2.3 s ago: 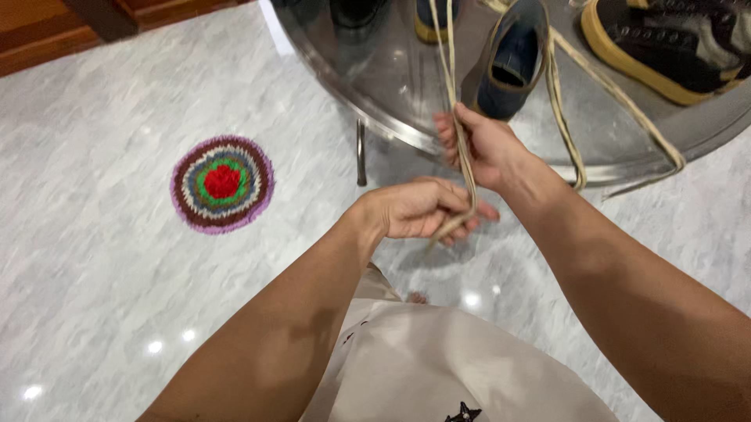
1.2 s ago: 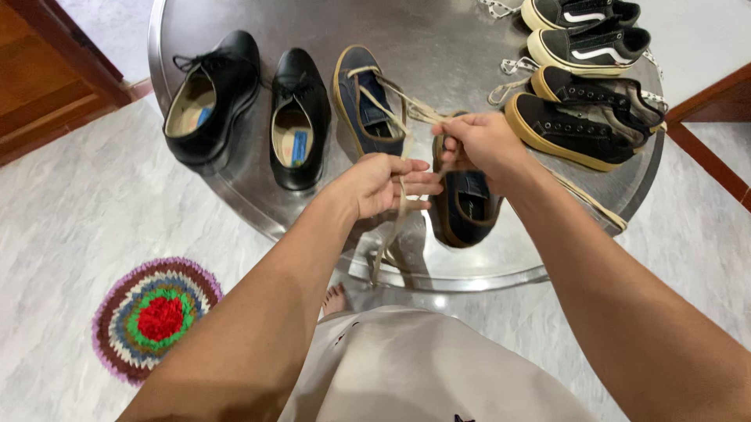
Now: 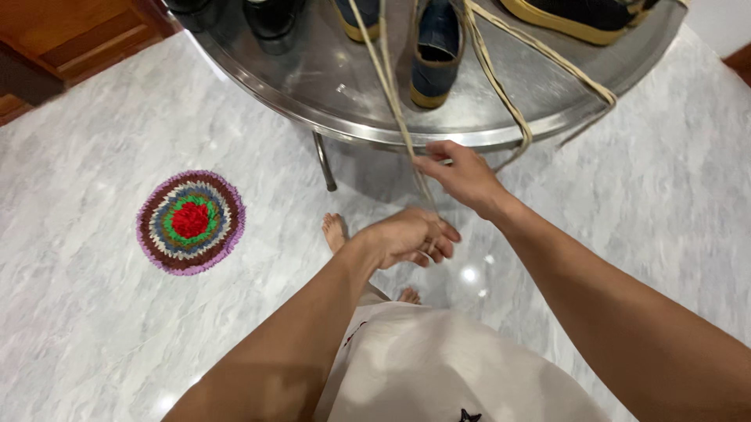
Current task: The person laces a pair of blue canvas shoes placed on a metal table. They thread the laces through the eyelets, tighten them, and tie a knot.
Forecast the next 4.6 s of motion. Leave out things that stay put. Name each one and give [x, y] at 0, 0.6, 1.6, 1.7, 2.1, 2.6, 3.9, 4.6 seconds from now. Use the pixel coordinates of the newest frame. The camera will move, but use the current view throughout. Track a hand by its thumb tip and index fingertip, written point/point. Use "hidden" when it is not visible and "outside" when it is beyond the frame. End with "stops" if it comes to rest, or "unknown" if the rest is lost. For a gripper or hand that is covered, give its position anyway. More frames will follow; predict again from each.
blue canvas shoe: [360, 16] [360, 16] outside outside outside [345, 0] stops
beige shoelace: [401, 123] [384, 36] [357, 30] [357, 36] [364, 53] [367, 89] [409, 151] [374, 89]
left hand: [446, 232]/[458, 240] [356, 78]/[352, 87] [345, 3]/[349, 19] [350, 5]/[345, 13] outside/[342, 9] [346, 88]/[357, 102] [452, 218]/[459, 221] [347, 59]/[338, 60]
right hand: [417, 158]/[428, 147] outside [365, 52]/[372, 77] [363, 66]/[370, 94] [360, 79]/[363, 92] [390, 95]/[394, 103] [435, 205]/[434, 214] [374, 61]/[380, 67]

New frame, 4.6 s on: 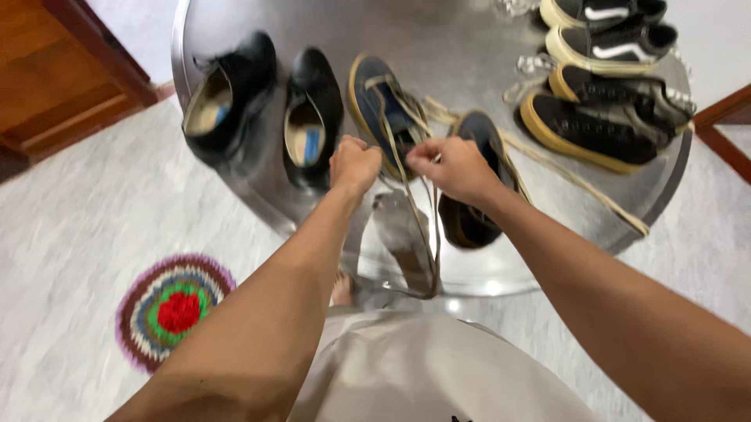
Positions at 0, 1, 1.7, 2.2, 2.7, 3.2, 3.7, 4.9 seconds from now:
blue canvas shoe: [385, 115] [374, 80] [382, 100] [381, 92] [377, 91] [374, 94] [377, 50] [359, 55]
beige shoelace: [411, 188] [384, 67] [393, 75] [394, 68] [390, 90] [392, 98] outside [394, 36]
left hand: [375, 149]/[363, 145] [370, 57]/[362, 49] [378, 58]/[376, 64] [389, 61]/[377, 72] [389, 78]/[361, 44] [369, 64]/[342, 37] [360, 52]/[347, 28] outside
right hand: [412, 162]/[414, 161] [391, 45]/[397, 42] [409, 43]/[410, 45] [402, 59]/[394, 69] [390, 114]/[409, 129] [391, 140]/[407, 161] outside outside

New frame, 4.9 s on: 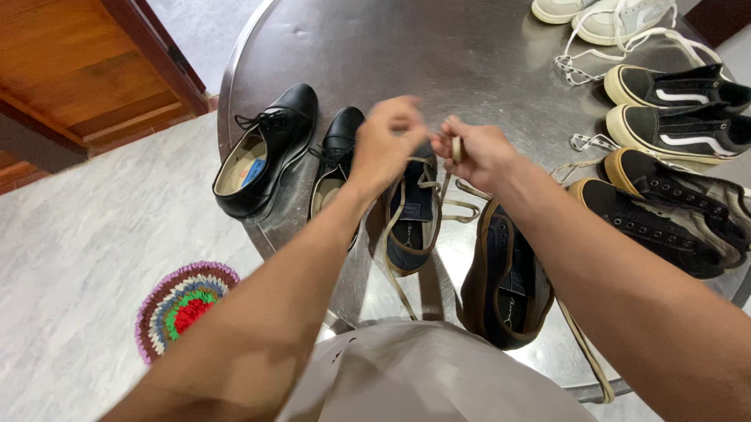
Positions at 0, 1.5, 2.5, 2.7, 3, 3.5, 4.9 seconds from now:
blue canvas shoe: [413, 209] [426, 225] [428, 229] [427, 229] [430, 228] [424, 227] [422, 227]
beige shoelace: [446, 176] [414, 218] [416, 221] [417, 219] [421, 221] [420, 221] [376, 208]
black leather dress shoe: [334, 162] [334, 162] [348, 160] [331, 174] [337, 155] [318, 130] [288, 139]
black leather dress shoe: [265, 150] [265, 150] [265, 150] [265, 150] [286, 123] [264, 98] [239, 114]
left hand: [434, 145]/[426, 133] [396, 219]/[408, 201] [332, 161]/[286, 132] [315, 193]/[284, 193] [297, 154]/[286, 148] [279, 120]/[248, 93] [342, 216]/[345, 193]
right hand: [445, 120]/[437, 138] [422, 194]/[421, 197] [418, 199]/[419, 204] [419, 200]/[420, 205] [420, 199]/[421, 205] [419, 200]/[419, 203] [444, 213]/[456, 193]

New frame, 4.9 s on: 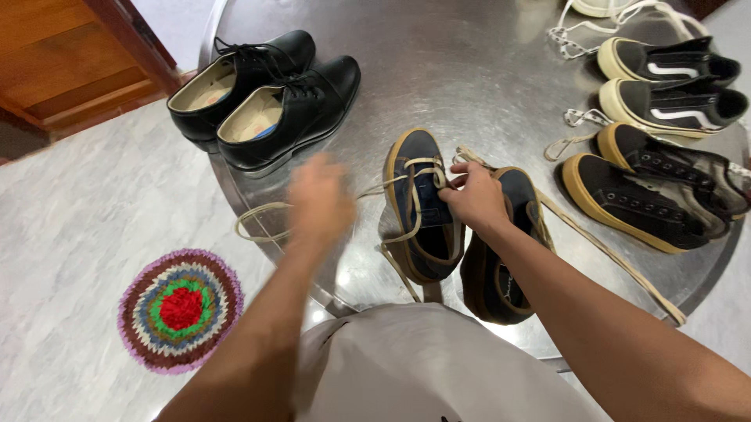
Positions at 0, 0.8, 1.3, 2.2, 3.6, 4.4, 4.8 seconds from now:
blue canvas shoe: [425, 206] [413, 207] [408, 209] [409, 212] [402, 215] [407, 204] [399, 202]
beige shoelace: [375, 190] [402, 190] [406, 189] [404, 191] [399, 192] [405, 195] [405, 206]
left hand: [340, 199]/[343, 175] [388, 180]/[380, 172] [392, 179]/[391, 181] [392, 180]/[390, 178] [384, 187]/[387, 185] [402, 180]/[383, 190] [396, 184]/[376, 174]
right hand: [445, 193]/[456, 172] [440, 189]/[439, 184] [441, 171]/[437, 172] [422, 177]/[423, 175] [418, 193]/[418, 187] [399, 220]/[406, 239] [423, 191]/[424, 202]

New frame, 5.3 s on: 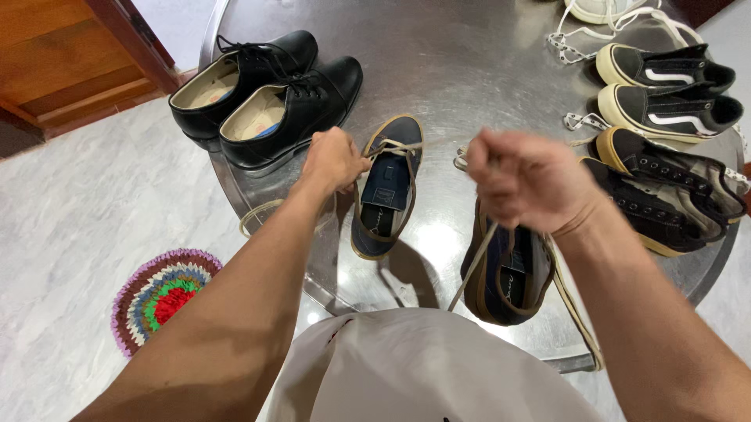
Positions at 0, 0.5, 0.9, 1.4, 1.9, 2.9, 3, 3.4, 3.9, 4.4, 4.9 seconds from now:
beige shoelace: [405, 149] [443, 126] [415, 182] [408, 149] [411, 154] [341, 166] [342, 166] [342, 166] [341, 166] [343, 169] [357, 162]
left hand: [367, 162]/[354, 162] [394, 107]/[386, 130] [403, 122]/[397, 104] [358, 143]/[352, 142] [405, 145]/[401, 155] [397, 161]/[397, 172] [398, 159]/[402, 173] [397, 159]/[401, 172] [395, 162]/[399, 175] [415, 167]/[410, 163] [446, 191]/[441, 208]
right hand: [488, 135]/[480, 176] [505, 134]/[509, 166] [477, 157]/[483, 188] [470, 150]/[474, 180] [429, 150]/[438, 182] [419, 183]/[413, 173] [420, 184]/[412, 175] [421, 184]/[412, 174] [420, 185]/[412, 173] [428, 167]/[423, 173] [473, 215]/[473, 215]

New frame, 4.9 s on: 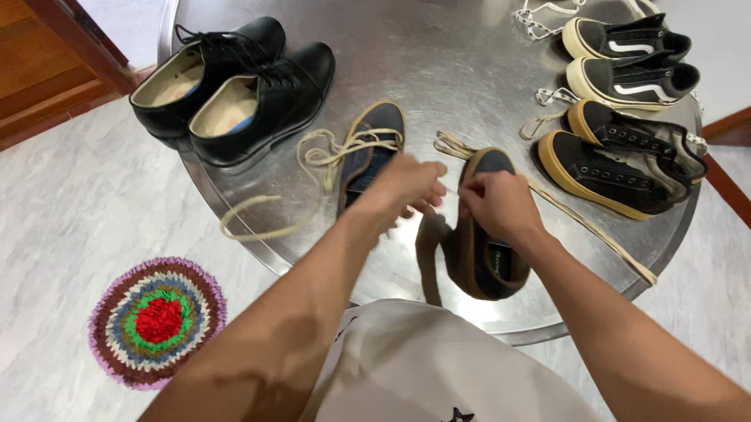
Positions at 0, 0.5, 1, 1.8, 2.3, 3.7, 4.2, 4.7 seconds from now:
blue canvas shoe: [371, 152] [371, 152] [371, 152] [392, 191] [397, 194] [407, 194] stops
beige shoelace: [346, 148] [384, 165] [433, 172] [397, 156] [418, 168] [439, 161] [449, 138] [379, 206]
left hand: [438, 171]/[432, 189] [460, 239]/[466, 240] [519, 323]/[492, 315] [391, 190]/[367, 159] [397, 168]/[399, 165] [420, 154]/[406, 152] [499, 184]/[524, 228] [431, 160]/[426, 178]
right hand: [464, 193]/[464, 194] [472, 246]/[466, 246] [467, 232]/[464, 247] [418, 165]/[419, 161] [425, 162]/[424, 164] [485, 152]/[507, 171] [527, 95]/[531, 103] [441, 160]/[426, 164]

